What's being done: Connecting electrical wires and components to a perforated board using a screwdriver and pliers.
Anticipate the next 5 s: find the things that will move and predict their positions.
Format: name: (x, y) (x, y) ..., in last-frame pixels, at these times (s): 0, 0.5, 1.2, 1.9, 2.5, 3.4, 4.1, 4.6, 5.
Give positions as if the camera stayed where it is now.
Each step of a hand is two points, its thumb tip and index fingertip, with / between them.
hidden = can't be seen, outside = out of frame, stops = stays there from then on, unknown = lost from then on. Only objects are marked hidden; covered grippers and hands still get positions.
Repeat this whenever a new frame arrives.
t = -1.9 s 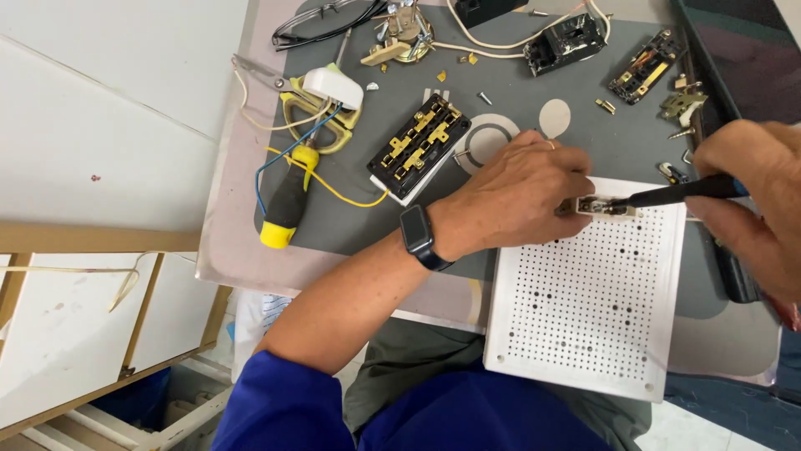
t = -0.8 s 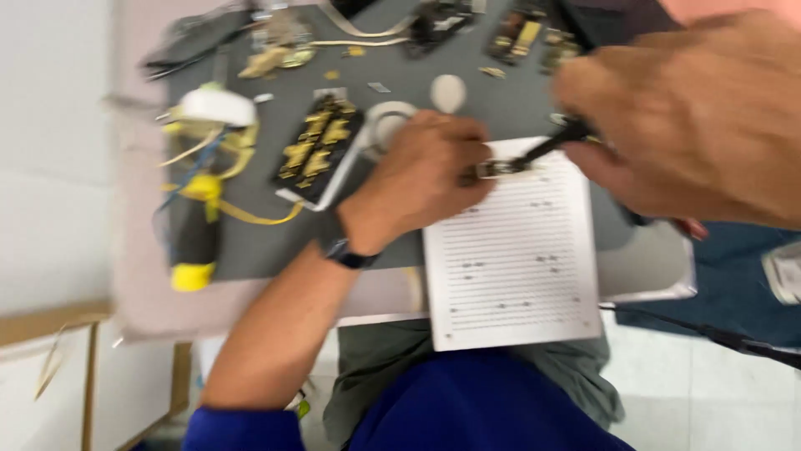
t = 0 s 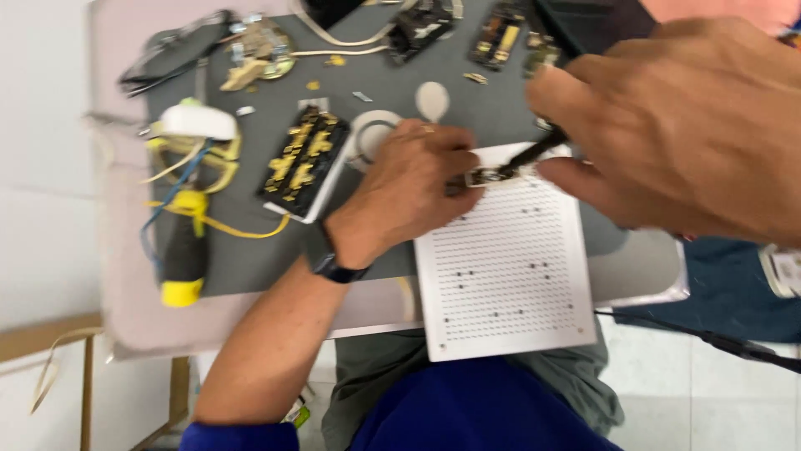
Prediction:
black screwdriver: (543, 147) (552, 166) (551, 155) (565, 149) (494, 174) hidden hidden hidden hidden
left hand: (477, 187)/(462, 186) (477, 187)/(453, 192) (471, 173)/(461, 186) (457, 176)/(462, 192) (480, 191)/(463, 184) (478, 190)/(457, 182) (501, 172)/(476, 186) (464, 176)/(450, 187) (467, 182)/(457, 187)
right hand: (550, 174)/(582, 119) (563, 183)/(577, 147) (556, 157)/(601, 169) (581, 150)/(591, 130) (579, 147)/(576, 171) (571, 141)/(550, 152) (598, 152)/(562, 157) (521, 140)/(556, 175) (542, 146)/(581, 202)

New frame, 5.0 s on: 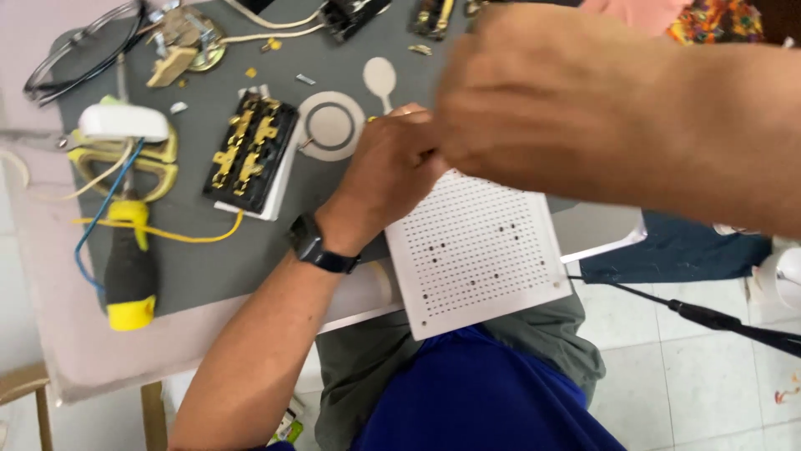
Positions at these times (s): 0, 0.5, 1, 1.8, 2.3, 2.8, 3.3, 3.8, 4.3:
black screwdriver: hidden (483, 120) (470, 131) (474, 119) (463, 137) (473, 113) (492, 122) (486, 125) (477, 129)
left hand: (431, 153)/(422, 158) (464, 137)/(461, 141) (455, 142)/(444, 149) (457, 140)/(452, 145) (471, 144)/(446, 154) (463, 139)/(447, 138) (480, 142)/(446, 131) (475, 141)/(444, 140) (445, 158)/(425, 159)
right hand: (501, 102)/(546, 150) (516, 90)/(543, 82) (529, 113)/(523, 112) (495, 117)/(527, 86) (524, 114)/(542, 113) (454, 51)/(520, 70) (494, 104)/(553, 115) (474, 101)/(524, 82) (515, 100)/(534, 79)

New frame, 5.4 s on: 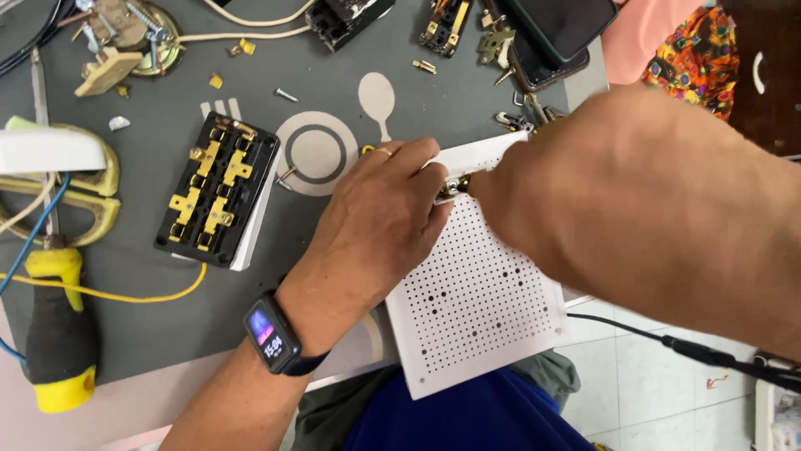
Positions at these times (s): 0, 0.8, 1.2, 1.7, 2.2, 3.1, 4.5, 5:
black screwdriver: hidden (477, 179) hidden hidden hidden (467, 195) hidden hidden
beige fuse cover: (108, 71) (108, 71) (108, 71) (108, 71) (108, 71) (108, 71) (105, 68) (13, 1)
left hand: (443, 201)/(428, 195) (447, 198)/(430, 196) (443, 209)/(427, 199) (438, 209)/(425, 205) (435, 212)/(423, 212) (443, 208)/(436, 202) (102, 74)/(64, 43) (83, 73)/(77, 43)
right hand: (567, 186)/(572, 219) (541, 191)/(530, 158) (535, 170)/(523, 152) (521, 167)/(514, 172) (504, 167)/(507, 177) (511, 192)/(539, 190) unknown

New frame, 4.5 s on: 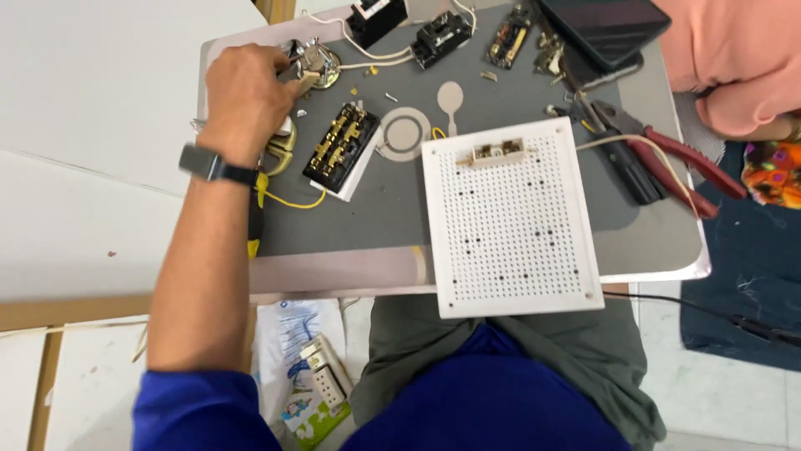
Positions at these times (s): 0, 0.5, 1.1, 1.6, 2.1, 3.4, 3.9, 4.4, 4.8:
black screwdriver: hidden hidden hidden (546, 114) (547, 115) hidden hidden hidden outside
white perforated board: (511, 218) (511, 218) (511, 218) (511, 218) (511, 218) (516, 210) (510, 201) (519, 212) (517, 215)
beige fuse cover: (304, 83) (280, 41) (498, 139) (493, 150) (499, 149) (488, 140) (488, 130) (492, 140) (492, 141)
left hand: (302, 81)/(290, 67) (295, 69)/(295, 55) (472, 143)/(488, 123) (486, 166)/(495, 133) (498, 164)/(495, 139) (480, 165)/(481, 117) (473, 153)/(474, 127) (477, 162)/(486, 140) (477, 164)/(481, 136)

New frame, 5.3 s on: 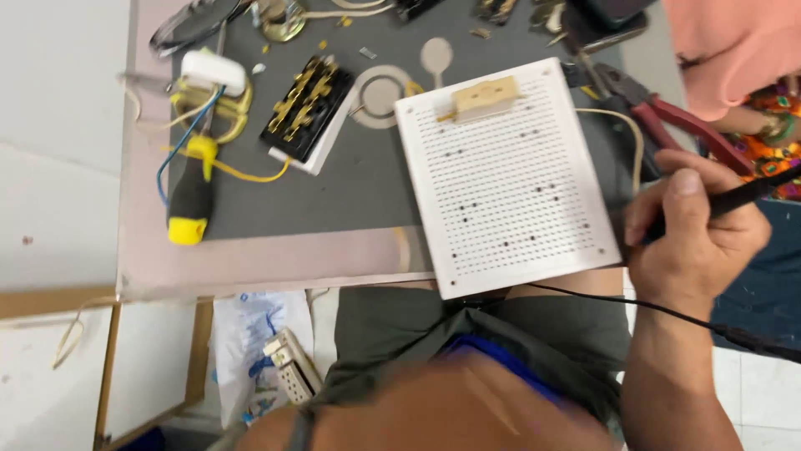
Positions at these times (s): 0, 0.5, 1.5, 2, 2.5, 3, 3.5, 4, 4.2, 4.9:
black screwdriver: (732, 198) (800, 215) (712, 227) (685, 230) (695, 186) (716, 92) (591, 107) (612, 160) (592, 195) (620, 234)
white switch with blue and white wires: (213, 71) (213, 71) (213, 71) (209, 44) (288, 30) outside (462, 103) (452, 187) (449, 186) (377, 125)
left hand: (588, 297)/(587, 263) (542, 338)/(547, 324) (228, 147)/(247, 114) (212, 35)/(196, 25) unknown
right hand: (688, 169)/(667, 161) (799, 189)/(758, 158) (671, 218)/(672, 225) (680, 220)/(669, 214) (714, 164)/(697, 172) (641, 113)/(617, 57) (559, 114)/(532, 124) (590, 169)/(574, 149) (594, 197)/(578, 164) (570, 249)/(563, 223)

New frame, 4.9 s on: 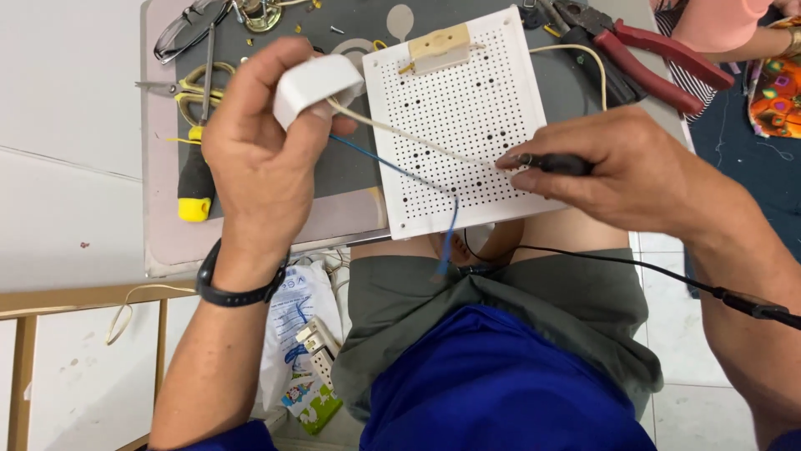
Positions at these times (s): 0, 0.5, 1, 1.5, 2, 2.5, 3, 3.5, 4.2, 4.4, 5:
black screwdriver: (561, 164) (676, 133) (707, 167) (664, 196) (616, 214) (577, 211) (683, 198) (626, 129) (677, 92) (655, 79) outside
white switch with blue and white wires: (318, 90) (447, 90) (532, 63) (432, 34) (370, 195) (384, 166) hidden hidden (347, 35) (355, 42) (469, 47)
left hand: (325, 98)/(309, 49) (450, 101)/(483, 40) (514, 74)/(583, 2) (475, 83)/outside (390, 207)/(385, 154) (396, 163)/(387, 144) (364, 194)/(361, 183) (428, 114)/(439, 76) outside/(423, 49) outside/(446, 40) outside
right hand: (516, 186)/(508, 162) (615, 140)/(616, 144) (643, 163)/(629, 170) (610, 190)/(595, 191) (572, 213)/(574, 221) (533, 209)/(565, 161) (595, 180)/(624, 130) (549, 115)/(633, 160) (567, 99)/(599, 130) (576, 77)/(575, 91) outside/(677, 53)

